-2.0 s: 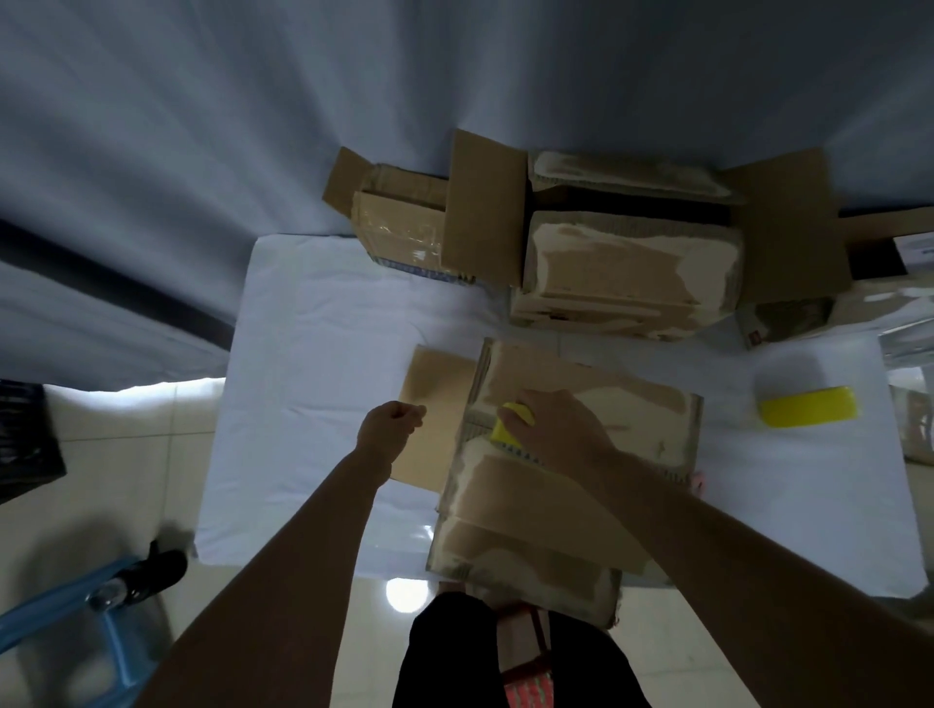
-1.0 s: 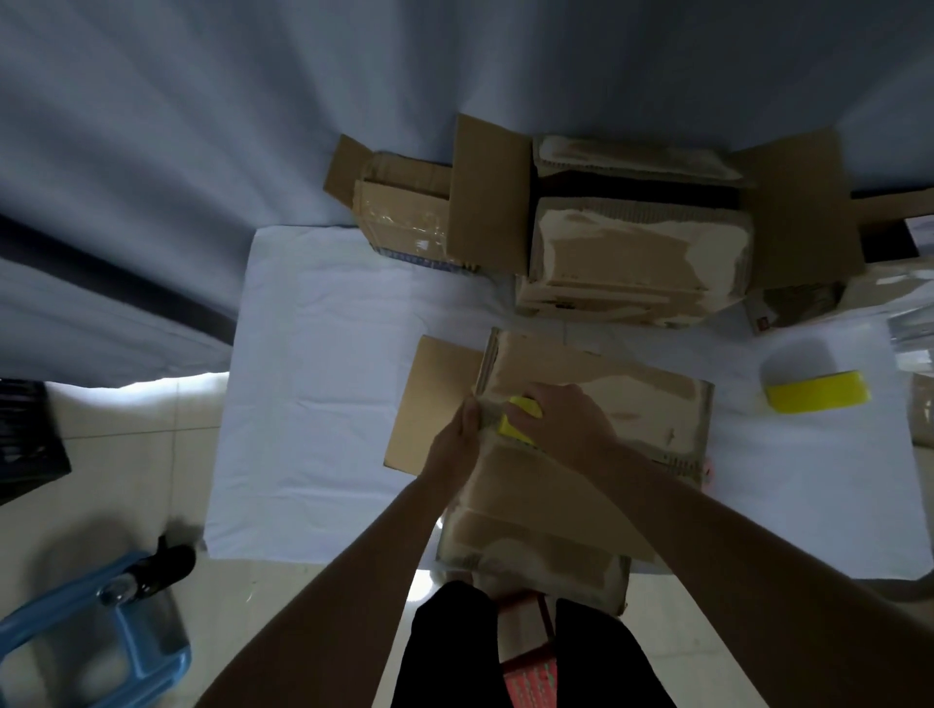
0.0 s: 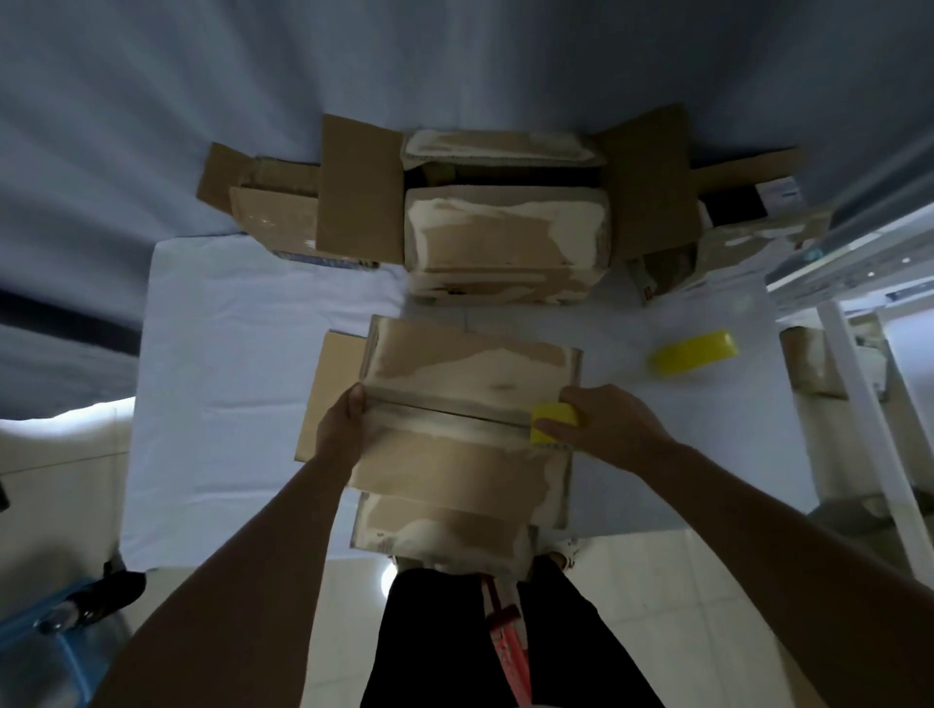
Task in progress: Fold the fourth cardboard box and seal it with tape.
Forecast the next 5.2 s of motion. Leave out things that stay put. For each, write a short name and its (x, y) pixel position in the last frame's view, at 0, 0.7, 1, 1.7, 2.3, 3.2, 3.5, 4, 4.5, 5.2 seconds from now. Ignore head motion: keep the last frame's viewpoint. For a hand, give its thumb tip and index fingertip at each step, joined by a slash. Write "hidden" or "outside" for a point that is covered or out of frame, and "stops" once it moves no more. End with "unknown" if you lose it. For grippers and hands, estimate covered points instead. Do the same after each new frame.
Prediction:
worn brown cardboard box with folded flaps: (460, 435) (458, 438) (462, 440) (468, 439) (467, 436) (386, 398) (388, 395) (396, 399) (405, 438) (405, 433)
yellow tape roll: (555, 423) (552, 428) (562, 426) (619, 453) (593, 444) (470, 507) (475, 508) (480, 494) stops
left hand: (356, 386)/(361, 389) (456, 515)/(458, 405) (467, 504)/(460, 400) (466, 502)/(469, 400) (494, 507)/(490, 414) (411, 522)/(433, 443) (453, 484)/(439, 437) (464, 470)/(438, 433) (471, 479)/(440, 458) (467, 474)/(438, 447)
right hand: (540, 423)/(573, 423) (542, 415)/(563, 425) (558, 418)/(579, 424) (614, 439)/(631, 440) (594, 429)/(606, 438) (479, 517)/(481, 513) (479, 514)/(499, 530) (470, 487)/(473, 485) (467, 492)/(476, 497) (598, 446)/(597, 432)

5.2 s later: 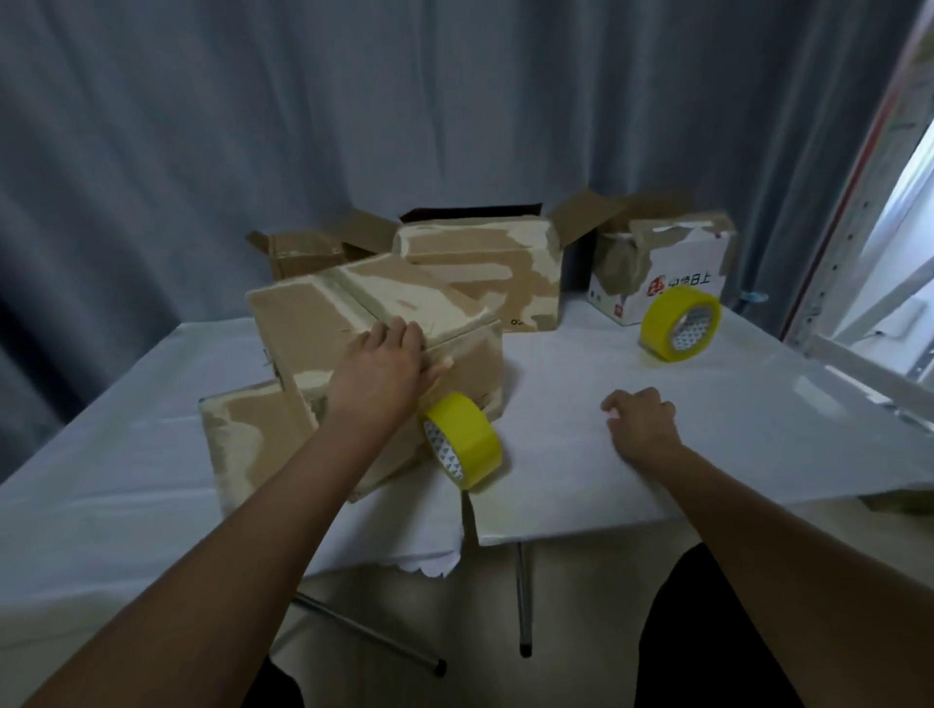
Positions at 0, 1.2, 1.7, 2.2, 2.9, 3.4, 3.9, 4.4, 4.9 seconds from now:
yellow tape roll: (463, 439) (474, 449) (480, 452) (481, 475) (555, 437) (574, 423) stops
small pink cutter: hidden (447, 363) (449, 377) (471, 351) (568, 409) hidden hidden hidden hidden
left hand: (440, 362)/(407, 345) (471, 416)/(457, 419) (467, 414)/(463, 416) (455, 428)/(455, 435) (518, 408)/(518, 415) (529, 442)/(521, 445) (444, 345)/(461, 339) (394, 348)/(399, 327) (398, 380)/(404, 334)
right hand: (613, 412)/(608, 406) (434, 369)/(450, 371) (438, 382)/(458, 382) (459, 354)/(467, 353) (585, 383)/(567, 419) (561, 373)/(583, 405) (535, 336)/(515, 335) (438, 416)/(418, 416) (534, 363)/(534, 374)

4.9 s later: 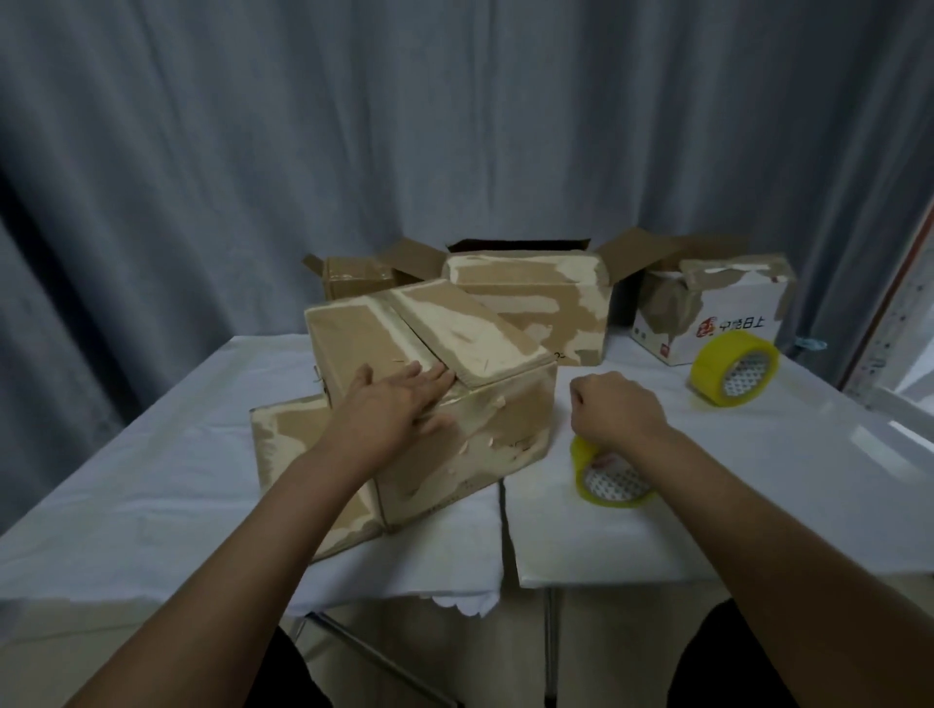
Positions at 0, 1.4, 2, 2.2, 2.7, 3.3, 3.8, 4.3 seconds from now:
worn brown cardboard box with folded flaps: (426, 397) (399, 402) stops
yellow tape roll: (614, 467) (656, 479) (578, 493) (558, 474) (514, 420) (499, 373) (521, 374) (497, 354)
left hand: (448, 408)/(455, 363) (543, 458)/(554, 426) (539, 449)/(532, 460) (495, 439)/(493, 450) (332, 362)/(328, 377) (255, 386)/(255, 408) (265, 386)/(265, 408) (272, 396)/(274, 415)
right hand: (582, 399)/(581, 410) (589, 455)/(594, 462) (541, 432)/(532, 435) (545, 420)/(536, 434) (493, 371)/(498, 398) (454, 351)/(481, 341) (487, 329)/(495, 320) (474, 340)/(473, 334)

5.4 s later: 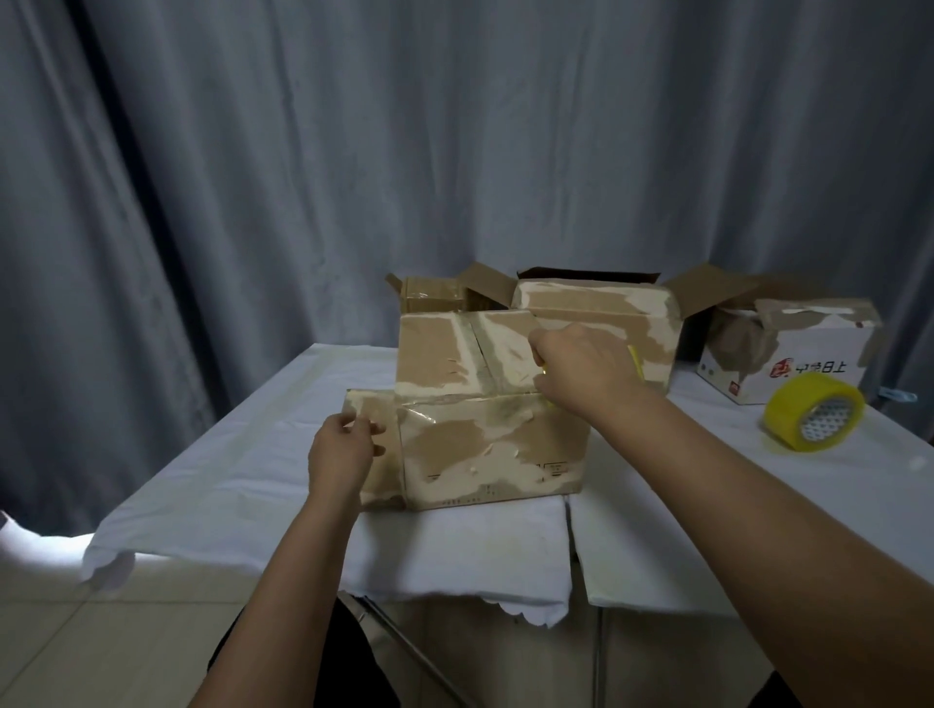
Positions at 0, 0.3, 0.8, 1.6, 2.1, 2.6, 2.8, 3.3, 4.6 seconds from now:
yellow tape roll: (606, 371) (613, 362) (630, 367) (656, 376) (682, 386) (659, 385) (657, 383) (667, 391) (706, 385)
small pink cutter: (668, 483) (668, 483) (668, 483) (668, 483) (668, 483) (668, 483) (668, 483) (668, 483) (714, 452)
left hand: (354, 415)/(358, 413) (428, 391)/(453, 367) (480, 412)/(505, 393) (477, 415)/(500, 400) (483, 420)/(495, 404) (482, 412)/(504, 401) (480, 410)/(504, 401) (553, 365)/(566, 362) (581, 369)/(592, 372)
right hand: (546, 359)/(539, 349) (546, 357)/(538, 345) (546, 360)/(548, 327) (576, 332)/(597, 338) (600, 361)/(634, 352) (598, 376)/(629, 365) (599, 380)/(628, 377) (606, 370)/(619, 376) (704, 460)/(699, 434)

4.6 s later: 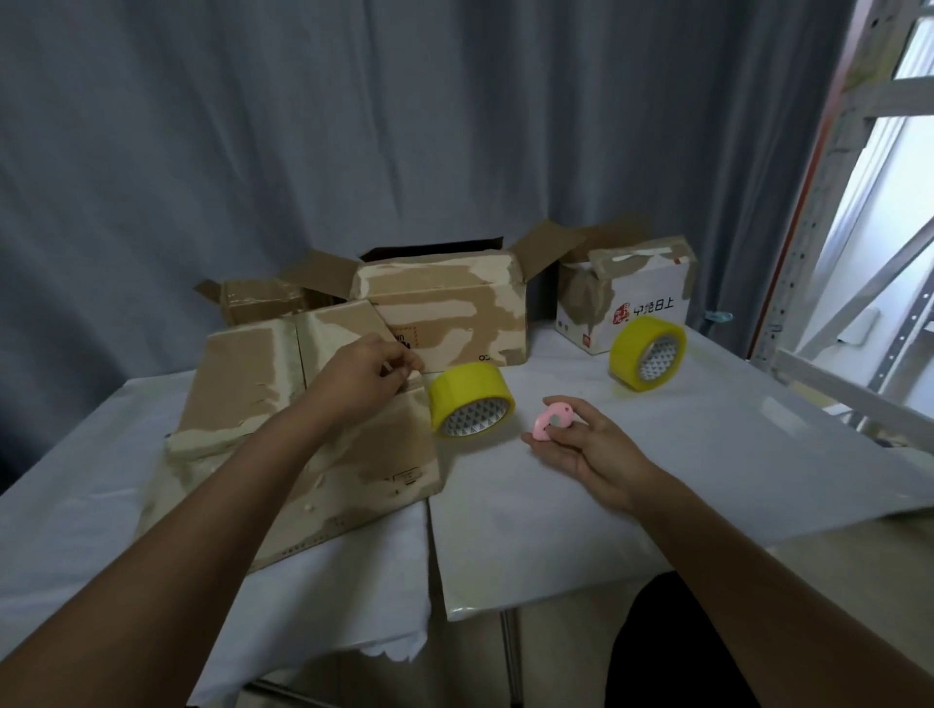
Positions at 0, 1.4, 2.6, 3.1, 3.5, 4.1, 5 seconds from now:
yellow tape roll: (470, 399) (470, 399) (470, 399) (470, 399) (465, 416) (467, 425) (484, 431)
small pink cutter: (553, 422) (505, 347) (497, 345) (498, 369) (509, 373) (476, 396) (478, 401)
left hand: (406, 365)/(420, 365) (419, 376)/(421, 373) (420, 382)/(426, 370) (469, 482)/(462, 455) (483, 438)/(494, 445) (476, 426)/(487, 426) (476, 426)/(495, 443)
right hand: (546, 431)/(540, 404) (514, 337)/(494, 334) (469, 347)/(484, 342) (497, 362)/(487, 363) (512, 373)/(499, 362) (466, 391)/(466, 398) (483, 410)/(494, 425)

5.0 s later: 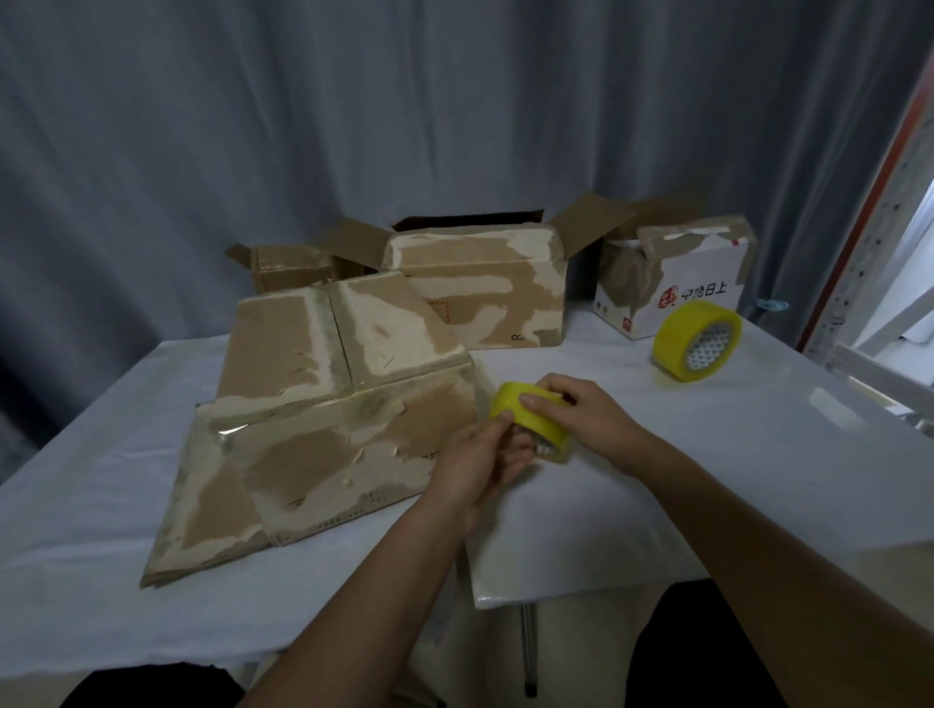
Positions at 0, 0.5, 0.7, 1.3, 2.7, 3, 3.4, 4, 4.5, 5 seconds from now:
yellow tape roll: (531, 420) (526, 442) (520, 447) (624, 431) (611, 408) (603, 414) stops
small pink cutter: (515, 384) (516, 387) (514, 385) (595, 380) (655, 372) (658, 386) (658, 408) (643, 418) stops
left hand: (513, 411)/(532, 429) (466, 416)/(471, 442) (421, 393)/(431, 362) (413, 389)/(426, 354) (546, 430)/(551, 440) (549, 439)/(537, 438) (549, 440)/(516, 400) (396, 374)/(413, 360) (394, 390)/(414, 371) (393, 394)/(413, 371)
right hand: (521, 394)/(532, 411) (501, 390)/(484, 392) (487, 390)/(484, 394) (590, 394)/(586, 401) (637, 417)/(634, 384) (613, 423)/(628, 401) (643, 441)/(628, 424) (482, 347)/(468, 373) (488, 354)/(481, 355) (477, 396)/(481, 382)

